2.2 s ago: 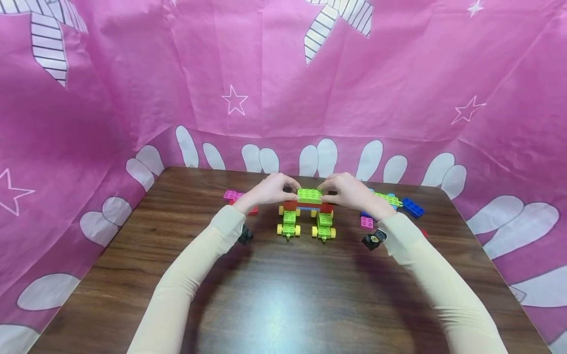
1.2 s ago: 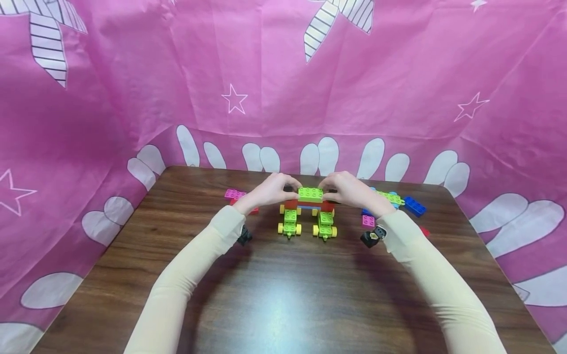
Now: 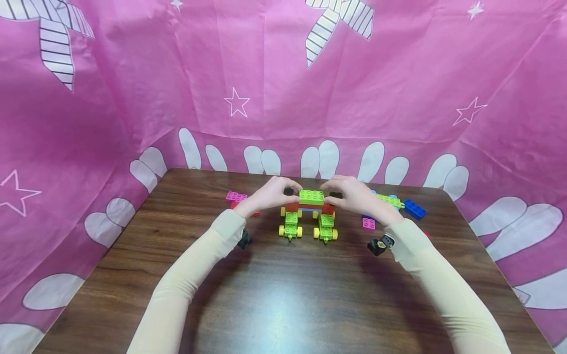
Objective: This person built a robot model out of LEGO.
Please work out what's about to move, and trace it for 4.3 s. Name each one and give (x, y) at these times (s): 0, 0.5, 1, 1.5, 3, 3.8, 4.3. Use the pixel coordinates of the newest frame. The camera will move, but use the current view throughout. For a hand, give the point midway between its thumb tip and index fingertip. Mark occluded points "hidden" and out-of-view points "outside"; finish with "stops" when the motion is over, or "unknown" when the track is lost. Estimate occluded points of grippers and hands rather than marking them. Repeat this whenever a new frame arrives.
right hand: (328, 196) (332, 194) (353, 190) (375, 195) (385, 215) stops

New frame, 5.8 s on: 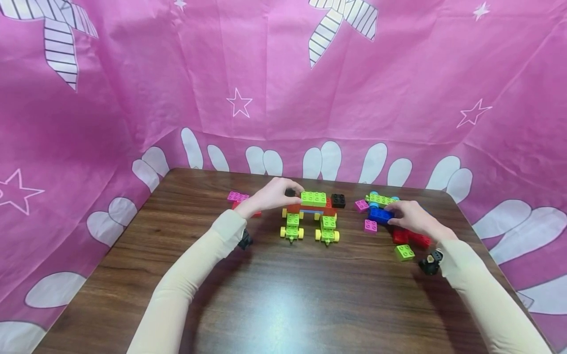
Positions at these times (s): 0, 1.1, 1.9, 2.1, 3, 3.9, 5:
blue rectangular brick: (381, 215) (382, 200) (362, 188) (356, 186) (333, 190) (318, 192) (314, 193)
right hand: (394, 218) (396, 203) (377, 188) (370, 187) (345, 190) (329, 192) (325, 194)

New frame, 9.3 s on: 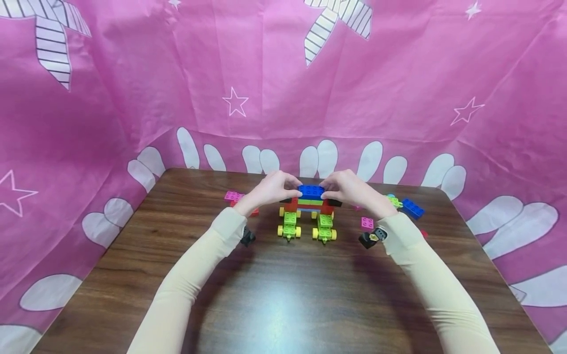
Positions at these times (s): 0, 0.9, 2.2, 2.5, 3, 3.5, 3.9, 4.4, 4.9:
right hand: (327, 194) (327, 194) (329, 191) (344, 183) (380, 176) (410, 183) (418, 194) (423, 206) (425, 210)

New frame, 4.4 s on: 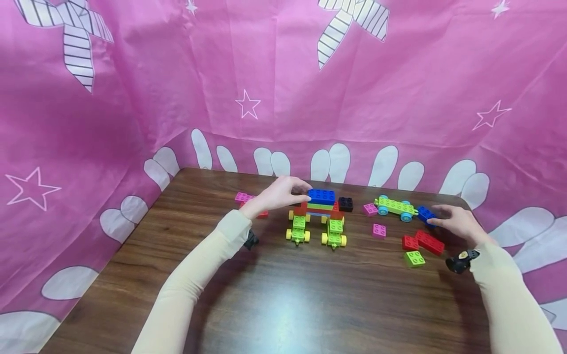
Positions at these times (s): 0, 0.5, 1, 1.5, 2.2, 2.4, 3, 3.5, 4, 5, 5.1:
blue rectangular brick: (429, 216) (430, 216) (432, 216) (438, 214) (422, 195) (414, 192) (393, 185) (374, 184) (356, 183) (328, 189) (326, 190)
right hand: (440, 214) (442, 218) (446, 217) (452, 214) (437, 196) (431, 193) (409, 186) (389, 184) (371, 185) (342, 189) (340, 190)

